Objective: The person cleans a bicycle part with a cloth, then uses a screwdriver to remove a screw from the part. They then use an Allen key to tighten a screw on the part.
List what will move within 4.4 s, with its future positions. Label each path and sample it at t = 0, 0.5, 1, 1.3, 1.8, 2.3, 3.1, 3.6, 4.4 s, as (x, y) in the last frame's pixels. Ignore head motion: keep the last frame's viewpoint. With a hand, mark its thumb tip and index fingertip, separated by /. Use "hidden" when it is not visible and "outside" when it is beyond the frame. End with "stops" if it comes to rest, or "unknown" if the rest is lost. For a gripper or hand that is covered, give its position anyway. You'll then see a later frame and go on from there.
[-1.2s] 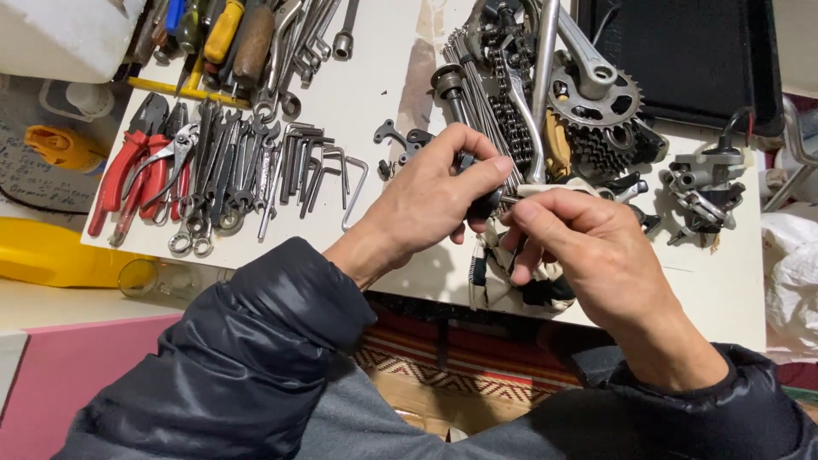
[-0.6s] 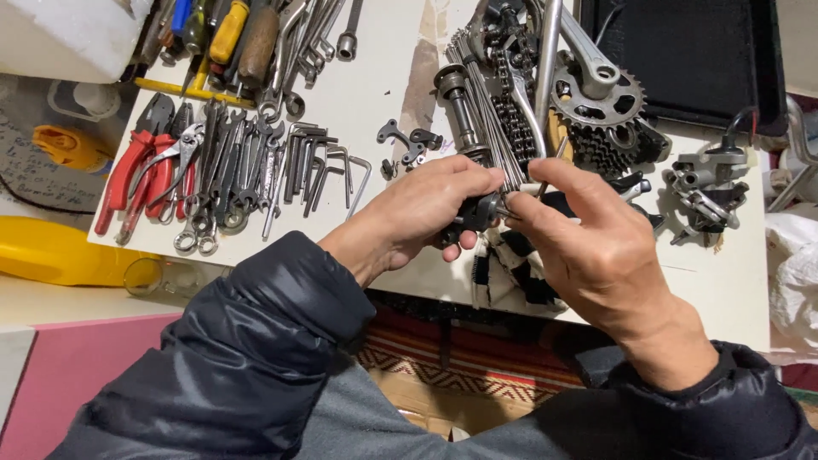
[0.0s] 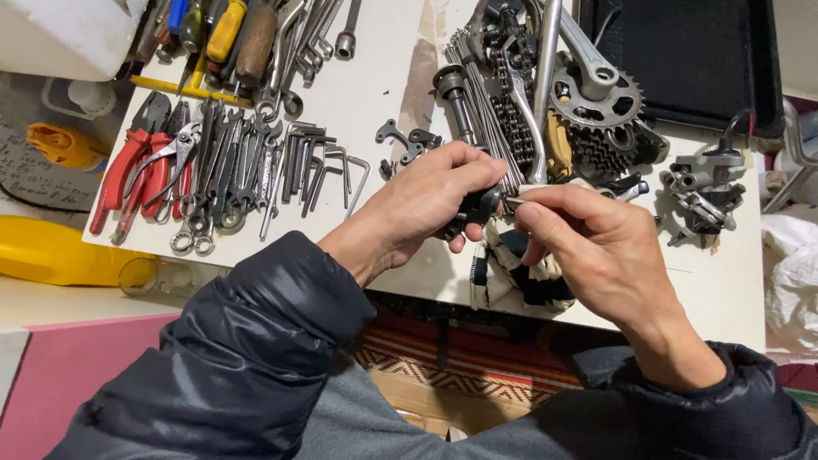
black bicycle derailleur part: (476, 207) (479, 210) (476, 207) (467, 199) stops
metal Allen key: (515, 201) (516, 207) (513, 205) (498, 212) hidden hidden (497, 257) stops
left hand: (507, 162)/(495, 181) (513, 167)/(501, 189) (509, 166)/(498, 187) (492, 155)/(487, 174) (476, 158)/(481, 166) (469, 161)/(478, 164) (468, 166)/(479, 170) (469, 161)/(480, 166) (468, 162)/(480, 161)
right hand: (522, 211)/(512, 208) (514, 217)/(510, 206) (512, 211)/(518, 193) (498, 222)/(495, 209) (469, 230)/(472, 228) (492, 180)/(471, 179) (494, 186)/(486, 181) (492, 189)/(482, 174) (491, 200)/(490, 177)

